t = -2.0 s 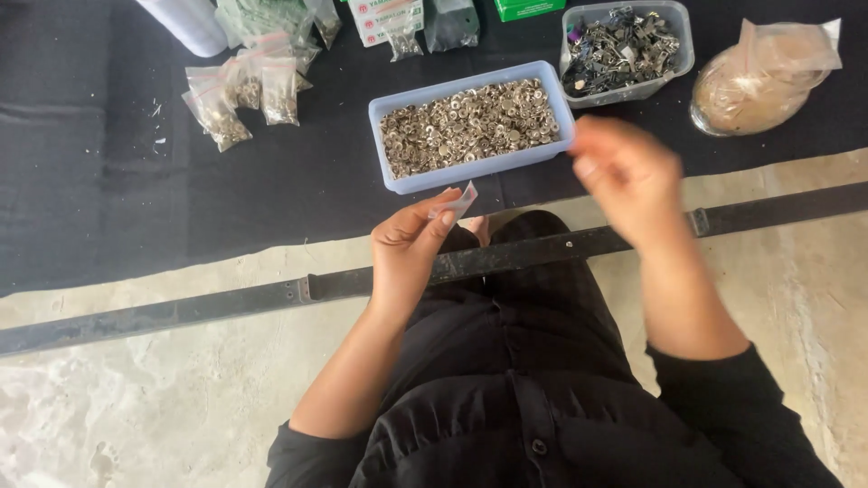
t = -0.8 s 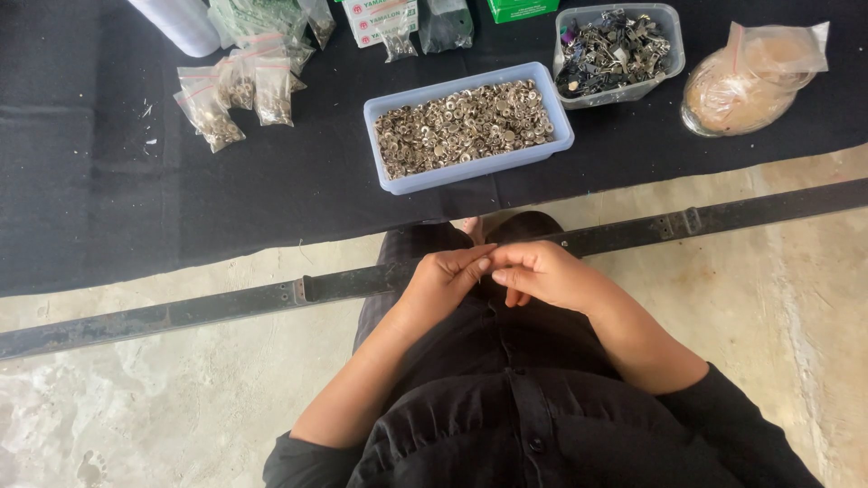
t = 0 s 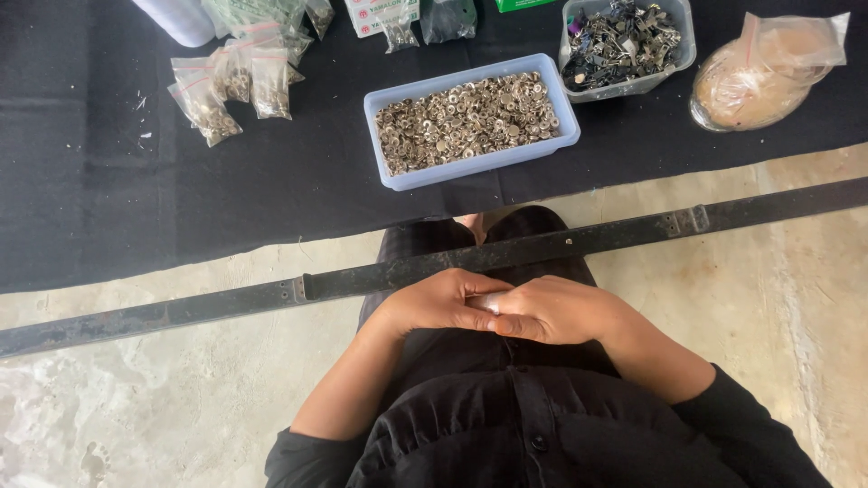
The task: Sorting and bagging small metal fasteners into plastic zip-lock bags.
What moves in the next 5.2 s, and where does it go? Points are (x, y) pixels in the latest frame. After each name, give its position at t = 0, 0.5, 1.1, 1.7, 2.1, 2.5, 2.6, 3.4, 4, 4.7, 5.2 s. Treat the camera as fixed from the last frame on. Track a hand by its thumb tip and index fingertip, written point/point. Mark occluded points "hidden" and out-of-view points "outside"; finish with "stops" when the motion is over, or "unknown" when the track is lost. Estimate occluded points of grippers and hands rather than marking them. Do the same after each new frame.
small clear zip-lock bag: (488, 301) (480, 286) (468, 281) (458, 281) (458, 284) (462, 285) (465, 284) (406, 99) (429, 107) (438, 114) (443, 112)
handful of silver metal fasteners: hidden hidden hidden hidden hidden hidden hidden (487, 129) (494, 110) (497, 98) (479, 79)
left hand: (507, 336)/(521, 299) (494, 318)/(506, 293) (478, 291)/(498, 267) (458, 285)/(486, 261) (457, 289)/(487, 268) (459, 293)/(489, 265) (461, 294)/(489, 262) (428, 113)/(400, 77) (454, 122)/(425, 81) (458, 132)/(432, 90) (457, 131)/(439, 90)
right hand: (491, 324)/(482, 323) (483, 318)/(505, 321) (503, 184)/(490, 176) (389, 162)/(387, 146) (434, 138)/(432, 137) (497, 124)/(484, 113) (494, 151)/(475, 109) (496, 139)/(479, 127) (494, 128)/(482, 118) (497, 91)/(488, 71) (474, 82)/(466, 69)

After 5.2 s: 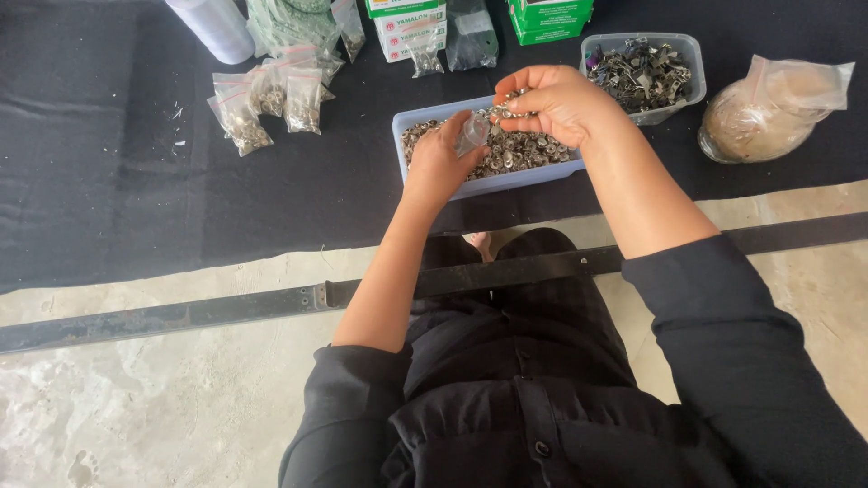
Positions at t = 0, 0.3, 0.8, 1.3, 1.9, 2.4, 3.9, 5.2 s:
handful of silver metal fasteners: (510, 103) (503, 97) (505, 95) (499, 98) (496, 102) (494, 103) (491, 104) (485, 111)
right hand: (505, 106)/(498, 94) (499, 102)/(489, 90) (499, 102)/(489, 91) (493, 108)/(485, 98) (491, 114)/(482, 105) (489, 115)/(478, 108) stops

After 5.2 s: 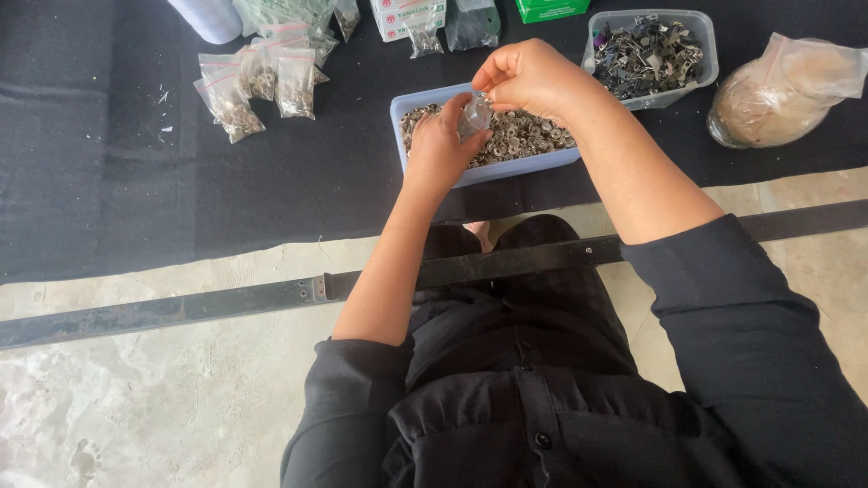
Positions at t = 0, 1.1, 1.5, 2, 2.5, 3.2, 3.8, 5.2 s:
handful of silver metal fasteners: hidden hidden hidden hidden (521, 123) (534, 102) (512, 81) (495, 95)
right hand: (487, 95)/(475, 90) (492, 91)/(456, 80) (480, 89)/(452, 68) (505, 151)/(492, 120) (519, 133)/(507, 129) (535, 103)/(525, 94) (507, 83)/(496, 76) (501, 102)/(477, 94)

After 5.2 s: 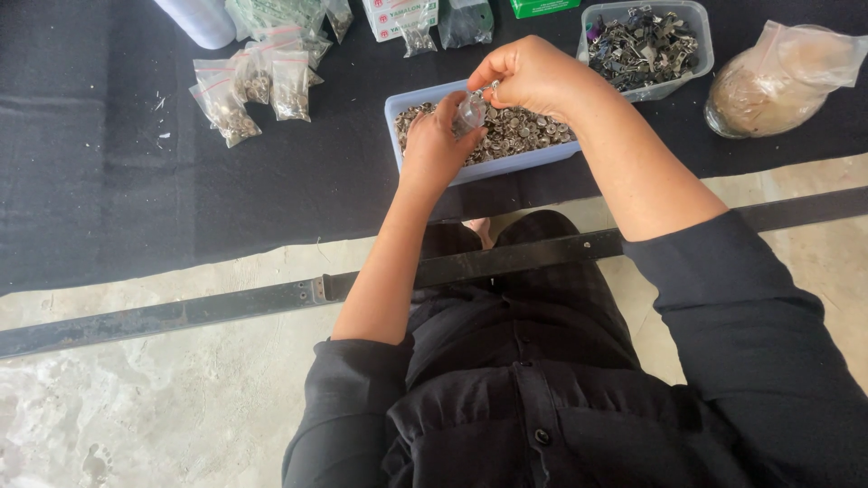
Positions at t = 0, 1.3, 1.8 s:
small clear zip-lock bag: (469, 113) (435, 97) (486, 163)
left hand: (481, 132)/(464, 96) (449, 99)/(440, 77) (455, 132)/(484, 103)
right hand: (494, 98)/(470, 91) (509, 86)/(481, 76) (528, 119)/(514, 101)

